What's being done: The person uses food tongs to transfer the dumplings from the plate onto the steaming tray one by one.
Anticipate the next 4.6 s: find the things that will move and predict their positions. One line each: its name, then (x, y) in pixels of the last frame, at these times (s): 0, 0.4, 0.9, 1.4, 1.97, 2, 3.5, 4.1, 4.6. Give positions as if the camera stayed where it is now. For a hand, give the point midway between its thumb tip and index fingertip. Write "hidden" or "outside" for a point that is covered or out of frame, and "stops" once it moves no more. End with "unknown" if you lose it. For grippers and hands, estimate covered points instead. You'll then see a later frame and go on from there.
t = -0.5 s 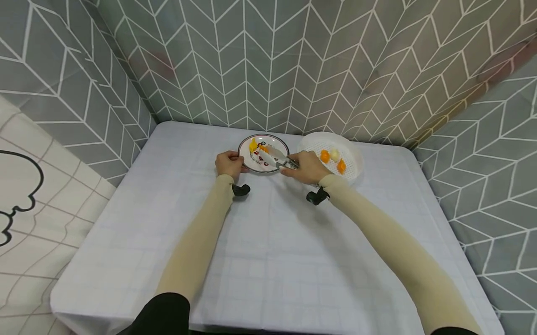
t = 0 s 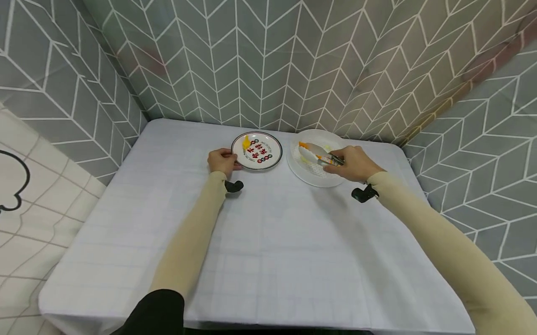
metal food tongs: (321, 156) (337, 167) (333, 168) (330, 169) (335, 164) (334, 163) (260, 158) (259, 155) (265, 153)
orange dumpling: (304, 146) (308, 153) (314, 162) (312, 164) (314, 169) stops
right hand: (325, 161) (344, 174) (338, 175) (336, 175) (339, 167) (338, 166) (261, 166) (259, 160) (266, 157)

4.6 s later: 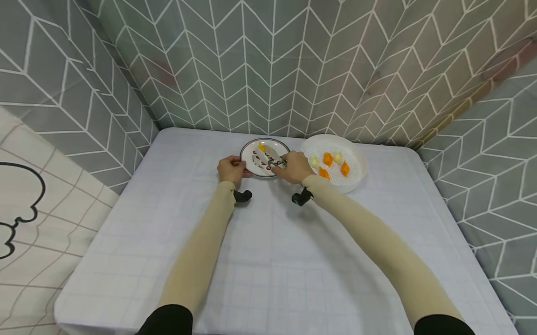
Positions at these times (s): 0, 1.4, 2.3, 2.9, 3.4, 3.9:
metal food tongs: (274, 159) (353, 176) (352, 175) (342, 147) (285, 151) hidden
yellow dumpling: (262, 147) (336, 167) (332, 175) stops
right hand: (275, 163) (361, 181) (362, 179) (344, 153) (290, 157) unknown

